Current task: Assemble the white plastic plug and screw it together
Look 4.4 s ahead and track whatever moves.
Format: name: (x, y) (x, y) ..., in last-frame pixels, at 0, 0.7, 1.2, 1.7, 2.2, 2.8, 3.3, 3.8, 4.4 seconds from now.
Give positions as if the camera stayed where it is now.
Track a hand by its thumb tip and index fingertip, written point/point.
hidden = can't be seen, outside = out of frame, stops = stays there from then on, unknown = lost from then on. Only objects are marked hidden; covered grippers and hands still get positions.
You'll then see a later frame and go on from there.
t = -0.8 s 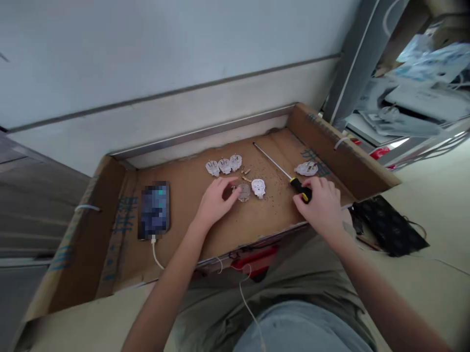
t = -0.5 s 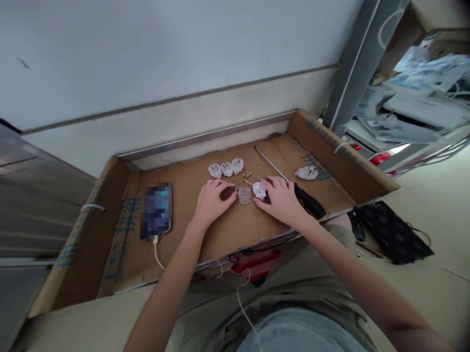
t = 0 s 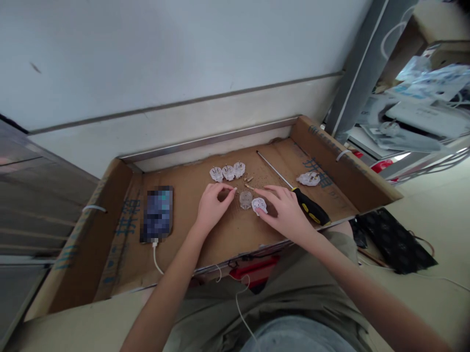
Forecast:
black and yellow screwdriver: (295, 190) (295, 190) (295, 190) (295, 190) (295, 190) (295, 190) (295, 190) (294, 172) (303, 124)
white plastic plug shell: (258, 205) (258, 206) (259, 201) (258, 200) (262, 181) stops
left hand: (234, 191)/(233, 192) (239, 195)/(239, 194) (261, 214)/(262, 210) (246, 208)/(248, 201) (251, 212)/(248, 201) (247, 208)/(248, 208) stops
right hand: (259, 210)/(256, 191) (250, 198)/(248, 197) (266, 210)/(264, 209) (266, 212)/(264, 211) (261, 195)/(261, 196) (254, 207)/(252, 205) (253, 206)/(254, 202) (324, 199)/(323, 179) (382, 89)/(379, 115)

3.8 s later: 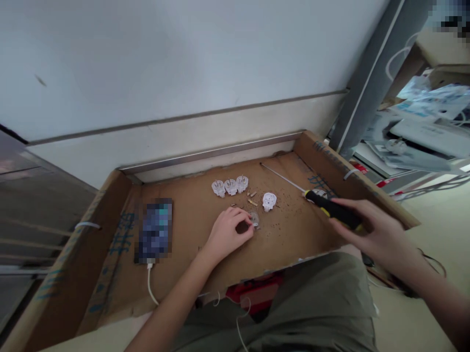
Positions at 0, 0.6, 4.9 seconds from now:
black and yellow screwdriver: (305, 194) (335, 164) hidden
left hand: (252, 226)/(251, 227) (251, 226)/(251, 226) (155, 197)/(155, 194)
right hand: (336, 222)/(335, 200) (415, 121)/(413, 148) unknown

